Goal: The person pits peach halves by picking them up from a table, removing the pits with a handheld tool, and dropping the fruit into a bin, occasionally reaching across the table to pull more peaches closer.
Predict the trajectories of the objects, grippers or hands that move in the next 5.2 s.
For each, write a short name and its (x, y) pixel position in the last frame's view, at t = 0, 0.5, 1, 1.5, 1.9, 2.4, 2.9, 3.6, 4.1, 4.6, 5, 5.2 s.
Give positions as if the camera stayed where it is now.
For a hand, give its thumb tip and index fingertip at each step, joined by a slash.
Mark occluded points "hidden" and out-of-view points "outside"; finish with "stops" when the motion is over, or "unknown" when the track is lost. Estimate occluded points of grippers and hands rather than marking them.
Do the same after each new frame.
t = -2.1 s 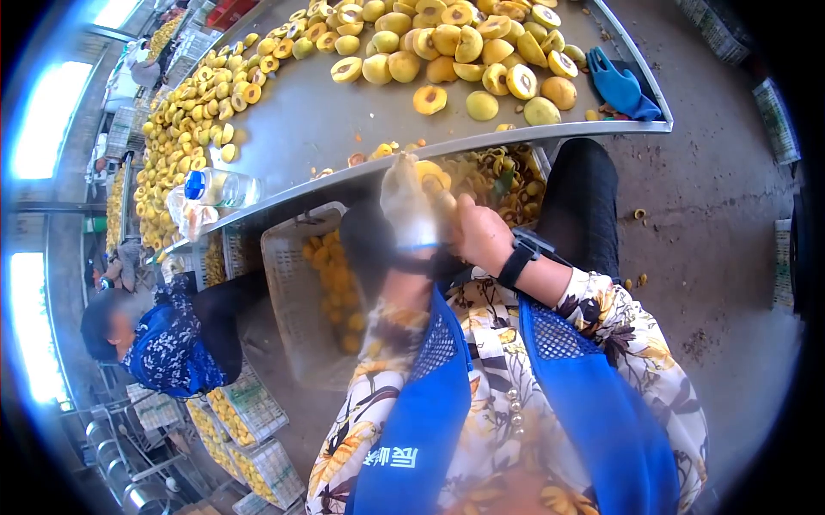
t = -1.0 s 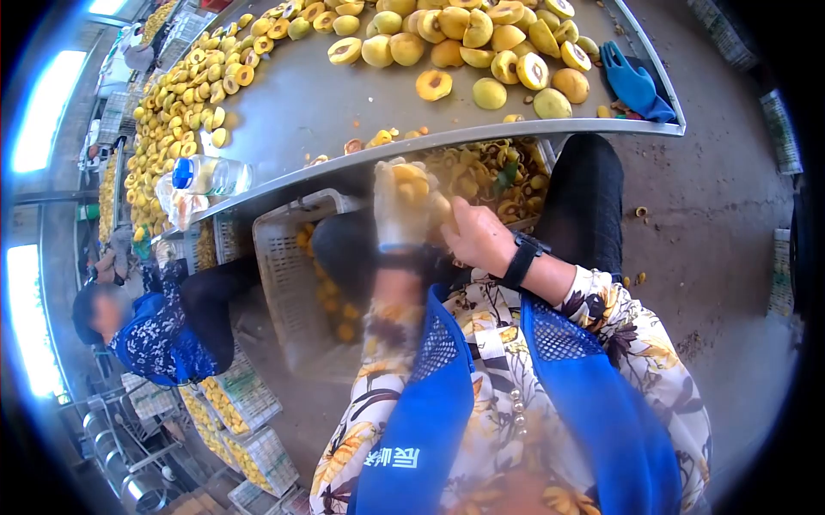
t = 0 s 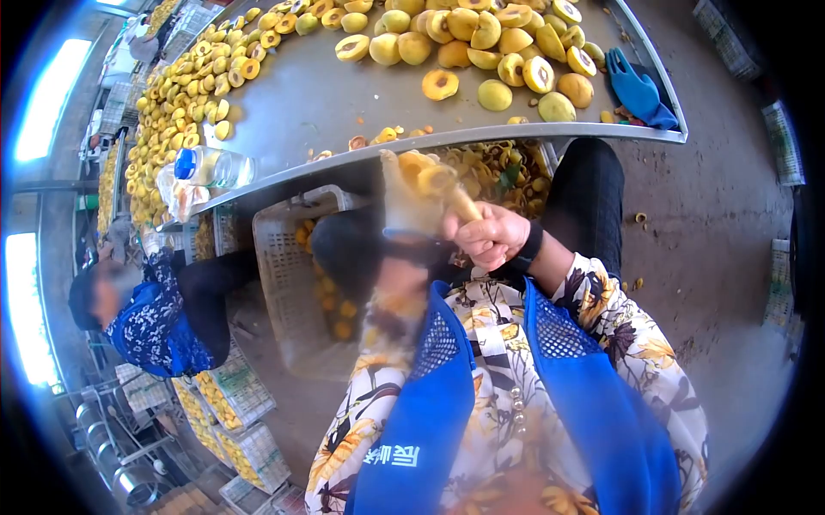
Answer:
wooden-handled pitting tool: (459, 201) (476, 178) (466, 184) (475, 174) (468, 176) (478, 185) (548, 146) (493, 110) (459, 153) (458, 169) (461, 175) (479, 192)
yellow peach half: (416, 173) (389, 195) (413, 200) (437, 204) (439, 190) (356, 220) hidden hidden hidden hidden hidden hidden
yellow peach half: (440, 84) (440, 84) (440, 84) (440, 84) (440, 84) (440, 84) (444, 80) (457, 128) (435, 133) (448, 145) (399, 146) hidden
left hand: (383, 155)/(418, 148) (338, 171)/(382, 164) (379, 170)/(416, 172) (425, 182)/(435, 180) (407, 173)/(430, 163) (330, 197)/(340, 193) (447, 85)/(428, 69) (454, 138)/(438, 105) (420, 118)/(422, 116) (428, 120)/(438, 124) (363, 126)/(397, 130) (301, 189)/(289, 188)
right hand: (463, 231)/(455, 228) (469, 207)/(477, 206) (475, 203)/(487, 197) (483, 191)/(493, 186) (453, 195)/(461, 178) (462, 209)/(465, 207) (527, 164)/(532, 153) (472, 130)/(467, 139) (465, 174)/(477, 161) (449, 192)/(455, 193) (467, 191)/(465, 205) (476, 209)/(487, 203)

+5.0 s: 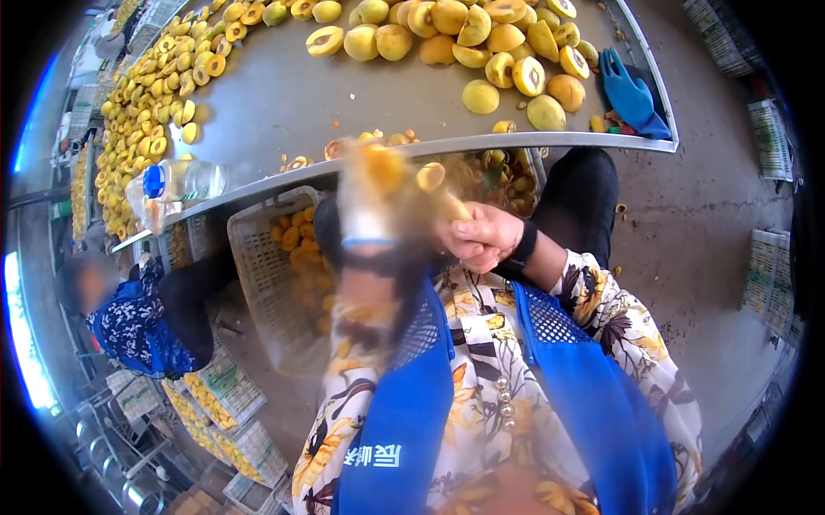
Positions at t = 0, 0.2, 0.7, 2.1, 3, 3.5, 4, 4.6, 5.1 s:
wooden-handled pitting tool: (451, 205) (465, 206) (539, 177) (528, 162) (569, 176) (509, 165) (481, 156) (458, 193) (454, 196)
yellow peach half: (481, 97) (481, 97) (481, 97) (481, 97) (491, 99) (459, 162) (442, 157) (444, 165) (445, 165)
left hand: (343, 147)/(379, 148) (279, 213)/(266, 210) (444, 193)/(422, 164) (468, 176)/(459, 169) (495, 85)/(492, 74) (436, 121)/(474, 132) (425, 140)/(438, 134) (429, 137)/(439, 143) (422, 131)/(436, 140)
right hand: (458, 224)/(455, 236) (462, 224)/(472, 217) (524, 194)/(529, 184) (518, 172)/(525, 165) (550, 193)/(563, 179) (493, 185)/(509, 166) (472, 178)/(488, 165) (466, 222)/(476, 206) (454, 217)/(457, 201)

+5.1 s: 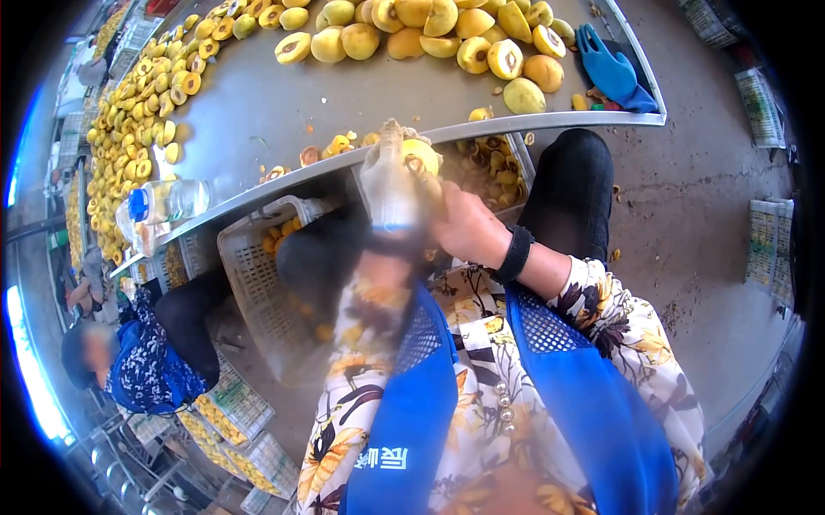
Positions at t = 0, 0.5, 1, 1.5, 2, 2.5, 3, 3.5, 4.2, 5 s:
wooden-handled pitting tool: (431, 191) (438, 200) (434, 205) (525, 163) (513, 102) (443, 156) (440, 169) (435, 171) (431, 192) (444, 177)
yellow peach half: (474, 54) (474, 54) (474, 54) (480, 48) (476, 116) (415, 134) (434, 139) (428, 139) (427, 155) (369, 189)
left hand: (390, 126)/(406, 134) (413, 125)/(426, 139) (230, 238)/(224, 239) (488, 54)/(466, 37) (466, 100)/(465, 89) (394, 123)/(399, 117) (413, 117)/(428, 118) (407, 122)/(416, 120) (408, 126)/(421, 134) (317, 170)/(365, 161)
right hand: (432, 213)/(435, 196) (429, 233)/(425, 229) (443, 223)/(447, 215) (515, 180)/(523, 170) (489, 119)/(490, 97) (446, 181)/(461, 170) (451, 201)/(460, 184) (442, 204)/(445, 189) (429, 227)/(419, 213) (423, 203)/(428, 169)

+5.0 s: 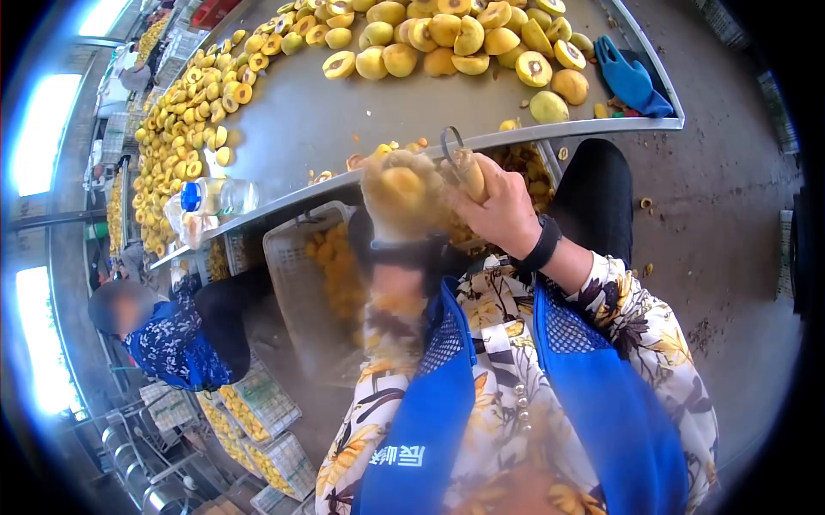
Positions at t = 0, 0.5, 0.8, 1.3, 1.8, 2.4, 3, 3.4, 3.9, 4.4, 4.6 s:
wooden-handled pitting tool: (467, 170) (471, 164) (462, 184) (571, 154) (553, 117) (457, 172) (456, 193) (455, 192) (453, 205) (441, 220) (465, 215)
yellow peach half: (404, 184) (440, 179) (359, 228) hidden hidden hidden hidden hidden hidden hidden hidden
yellow peach half: (534, 68) (534, 68) (534, 68) (539, 65) (521, 127) (433, 158) (434, 170) (437, 159) (450, 168) (362, 190) (323, 244)
left hand: (358, 164)/(400, 159) (421, 160)/(434, 157) (352, 203)/(351, 204) (541, 63)/(519, 47) (525, 122)/(509, 90) (395, 143)/(422, 137) (407, 138)/(437, 146) (407, 144)/(424, 142) (426, 142)/(442, 147) (332, 177)/(361, 174) (311, 197)/(306, 199)
right hand: (448, 193)/(453, 164) (453, 197)/(458, 184) (457, 205)/(468, 205) (553, 168)/(555, 167) (535, 128)/(537, 114) (464, 193)/(471, 177) (468, 218)/(475, 203) (456, 215)/(464, 206) (450, 227)/(451, 216) (446, 254)/(443, 252) (468, 237)/(476, 232)

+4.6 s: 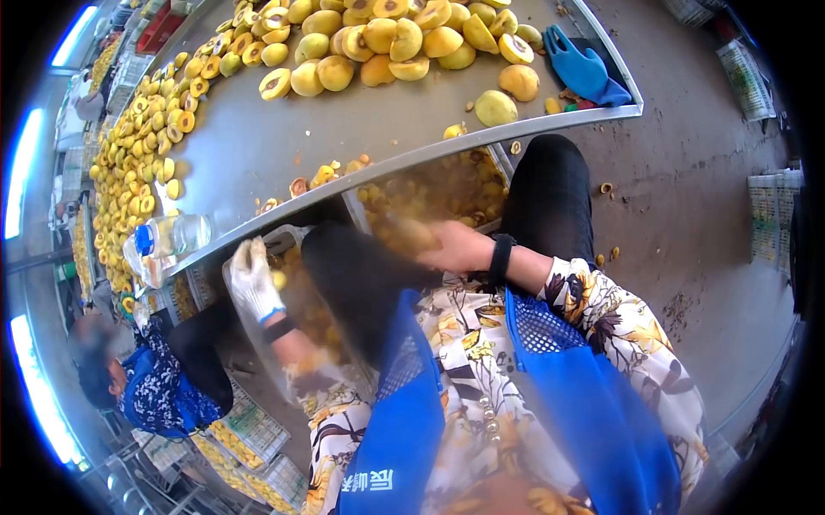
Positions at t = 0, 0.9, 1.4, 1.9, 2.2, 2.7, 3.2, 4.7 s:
wooden-handled pitting tool: (415, 234) (463, 186) (433, 190) (415, 210) (420, 213) (413, 219) (417, 223) (411, 176)
yellow peach half: (495, 108) (404, 131) (411, 161) (397, 180) (409, 180) (405, 181) hidden hidden
yellow peach half: (518, 82) (518, 82) (518, 82) (518, 82) (518, 82) (518, 82) (518, 82) (401, 199)
left hand: (258, 234)/(254, 235) (379, 124)/(401, 103) (410, 159)/(405, 144) (366, 162)/(385, 160) (388, 159)/(396, 161) (372, 156)/(394, 161) (308, 154)/(296, 146) (409, 193)/(409, 182)
right hand: (420, 258)/(428, 250) (462, 210)/(477, 203) (441, 220)/(451, 206) (422, 234)/(421, 222) (422, 244)/(416, 235) (415, 259)/(408, 255) (428, 250)/(436, 243) (411, 199)/(415, 186)

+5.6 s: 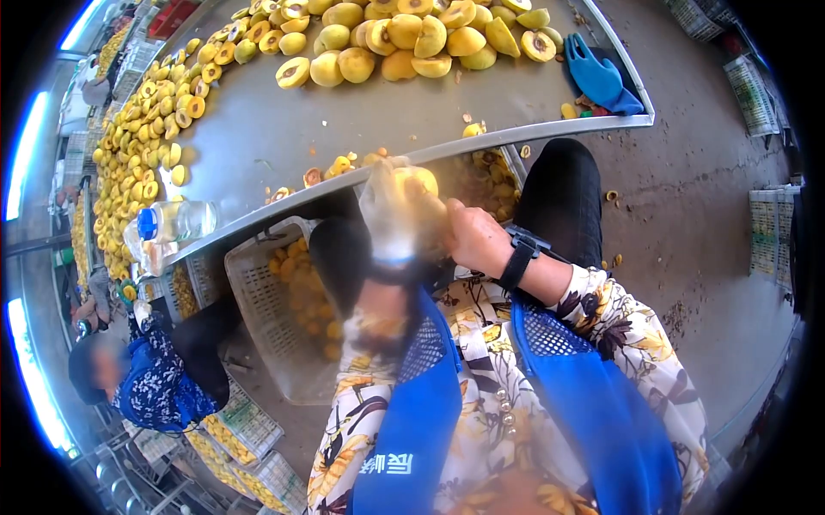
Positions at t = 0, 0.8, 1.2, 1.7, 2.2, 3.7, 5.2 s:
wooden-handled pitting tool: (432, 209) (425, 215) (409, 228) (498, 57) outside hidden (457, 147)
yellow peach half: (415, 187) (418, 179) (301, 225) hidden hidden hidden hidden
heap of peach halves: (407, 32) (407, 32) (407, 32) (407, 32) (425, 21) (397, 100) (385, 109)
left hand: (400, 167)/(407, 165) (396, 157)/(404, 154) (272, 213)/(303, 212) (278, 116)/(264, 108) outside (296, 69)/(279, 64) (359, 210)/(421, 170)
right hand: (444, 232)/(452, 219) (421, 248)/(418, 243) (417, 263)/(422, 257) (498, 81)/(510, 75) outside (392, 0)/outside (435, 205)/(420, 196)

